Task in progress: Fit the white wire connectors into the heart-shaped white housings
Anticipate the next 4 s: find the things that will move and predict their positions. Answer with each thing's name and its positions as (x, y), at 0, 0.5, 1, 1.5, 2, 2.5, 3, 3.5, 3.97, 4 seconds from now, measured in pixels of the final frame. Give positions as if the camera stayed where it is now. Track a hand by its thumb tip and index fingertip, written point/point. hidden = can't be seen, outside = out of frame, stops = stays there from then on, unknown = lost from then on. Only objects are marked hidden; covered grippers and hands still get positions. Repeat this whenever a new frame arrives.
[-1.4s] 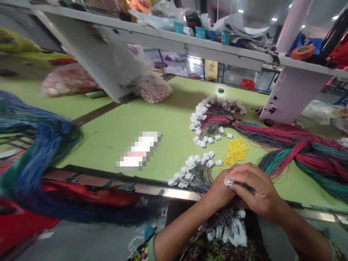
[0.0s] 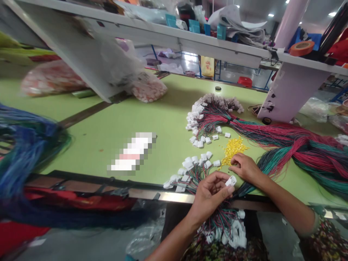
white wired connector: (231, 182) (233, 182) (229, 174) (231, 177) (231, 180) (230, 180) (231, 181) (238, 187) hidden hidden
left hand: (234, 188)/(229, 183) (235, 188)/(230, 183) (233, 178)/(227, 176) (235, 183)/(229, 178) (230, 185)/(230, 179) (229, 185)/(230, 180) (231, 185)/(232, 181) (236, 196)/(238, 185) (191, 206)/(193, 200) (192, 207)/(195, 199)
right hand: (232, 168)/(232, 168) (237, 165)/(237, 168) (235, 172)/(233, 175) (239, 173)/(236, 174) (237, 181)/(233, 180) (235, 181)/(234, 181) (235, 181)/(236, 179) (240, 188)/(237, 185) (240, 193)/(237, 190) (234, 190)/(232, 185)

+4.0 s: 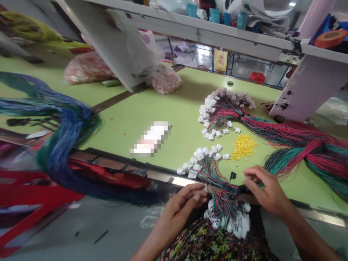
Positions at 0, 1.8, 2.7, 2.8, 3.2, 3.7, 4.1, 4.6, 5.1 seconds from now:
bunch of wired white connectors: (203, 163) (203, 170) (197, 170) (196, 170) (197, 169) (201, 167) (202, 166) (202, 171) (204, 174)
white wired connector: hidden (234, 174) (217, 166) (216, 166) (217, 165) (223, 166) (224, 167) (227, 171) (228, 175)
left hand: (202, 194)/(204, 187) (221, 165)/(219, 161) (220, 168)/(217, 168) (218, 169)/(215, 167) (221, 169)/(217, 168) (225, 169)/(221, 169) (226, 170)/(221, 171) (229, 177)/(224, 173) (230, 183)/(225, 176)
right hand: (242, 184)/(240, 178) (236, 178)/(235, 172) (239, 157)/(237, 158) (238, 159)/(236, 161) (229, 165)/(227, 168) (231, 171)/(230, 174) (233, 173)/(228, 172) (235, 174)/(234, 173) (233, 177)/(232, 177)

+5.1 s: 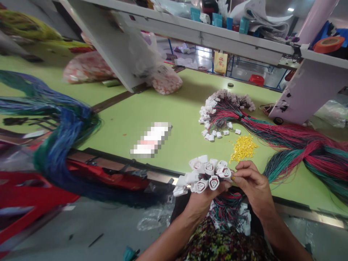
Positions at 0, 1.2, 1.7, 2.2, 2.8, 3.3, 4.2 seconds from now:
bunch of wired white connectors: (205, 175) (206, 177) (206, 176) (206, 176) (208, 171) (212, 167) (212, 165)
white wired connector: (229, 175) (232, 172) (232, 171) (231, 170) (233, 173) (230, 238) (224, 233)
left hand: (231, 184)/(226, 177) (231, 186)/(224, 178) (233, 183)/(224, 181) (233, 182)/(225, 180) (232, 178)/(227, 168) (231, 169)/(227, 175) (237, 174)/(229, 178)
right hand: (234, 178)/(233, 178) (235, 178)/(237, 175) (236, 178)/(237, 175) (235, 176)/(236, 175) (233, 179)/(234, 170) (237, 241)/(229, 238) (239, 173)/(235, 167)

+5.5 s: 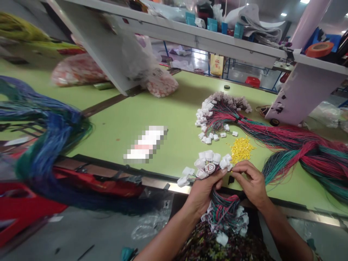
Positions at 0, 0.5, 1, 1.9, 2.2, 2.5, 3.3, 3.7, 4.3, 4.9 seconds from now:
bunch of wired white connectors: (207, 167) (207, 167) (205, 170) (203, 178) (205, 178) (206, 176) (206, 177) (207, 175) (205, 170) (203, 170)
white wired connector: (228, 166) (229, 166) (230, 173) (233, 179) (233, 179) (237, 182) hidden hidden hidden hidden
white wired connector: hidden hidden hidden hidden hidden hidden (234, 180) (233, 184) (229, 173) (226, 172)
left hand: (230, 170)/(220, 177) (230, 170)/(221, 173) (230, 179)/(223, 175) (233, 184)/(227, 175) (234, 185)/(229, 176) (231, 177)/(225, 172) (232, 181)/(230, 177) (233, 188)/(230, 180) (229, 174)/(225, 173) (228, 174)/(223, 173)
right hand: (233, 173)/(232, 172) (235, 172)/(232, 171) (237, 175)/(235, 175) (235, 179)/(235, 176) (236, 179)/(236, 175) (243, 187)/(240, 180) (238, 185)/(234, 180) (246, 174)/(243, 168) (250, 163)/(241, 159) (236, 167)/(237, 168)

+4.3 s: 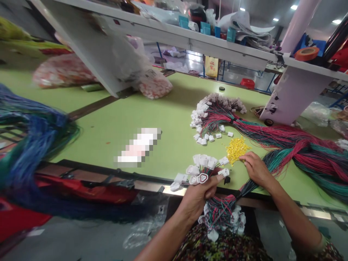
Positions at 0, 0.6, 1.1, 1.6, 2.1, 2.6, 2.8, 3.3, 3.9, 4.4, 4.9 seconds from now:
bunch of wired white connectors: (200, 171) (198, 171) (197, 171) (195, 178) (196, 186) (197, 187) (198, 187) (193, 178) (195, 184) (199, 176) (195, 175)
white wired connector: (224, 173) (221, 172) (221, 172) (223, 176) (224, 180) (225, 181) (225, 182) (235, 236) hidden hidden hidden
white wired connector: hidden hidden hidden hidden hidden hidden hidden hidden (231, 170) (224, 176) (219, 172)
left hand: (224, 174)/(221, 173) (223, 174)/(219, 173) (221, 175)/(217, 172) (223, 181)/(219, 174) (223, 183)/(219, 177) (222, 185)/(219, 178) (223, 186)/(220, 177) (216, 170)/(219, 176) (219, 176)/(220, 170) (223, 180)/(220, 173) (220, 176)/(217, 171)
right hand: (245, 163)/(237, 159) (232, 167)/(233, 168) (239, 169)/(236, 168) (233, 173)/(231, 175) (233, 182)/(228, 183) (230, 180)/(231, 179) (228, 184)/(230, 178) (238, 234)/(234, 236) (233, 174)/(228, 169) (231, 166)/(230, 165) (229, 166)/(228, 169)

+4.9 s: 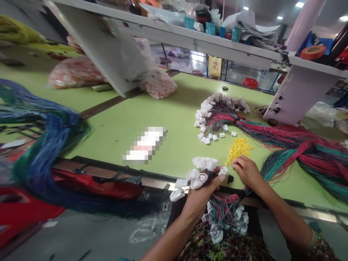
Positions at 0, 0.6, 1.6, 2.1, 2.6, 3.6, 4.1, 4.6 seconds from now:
bunch of wired white connectors: (200, 173) (202, 171) hidden hidden (202, 183) (213, 191) hidden hidden
white wired connector: (223, 171) (226, 171) (230, 178) (230, 181) (239, 196) (242, 238) stops
right hand: (233, 165)/(231, 169) (232, 174)/(227, 173) (233, 181)/(232, 179) (234, 182)/(234, 177) (238, 202)/(236, 199) (240, 185)/(237, 174) (235, 176)/(236, 175) (249, 159)/(245, 162)

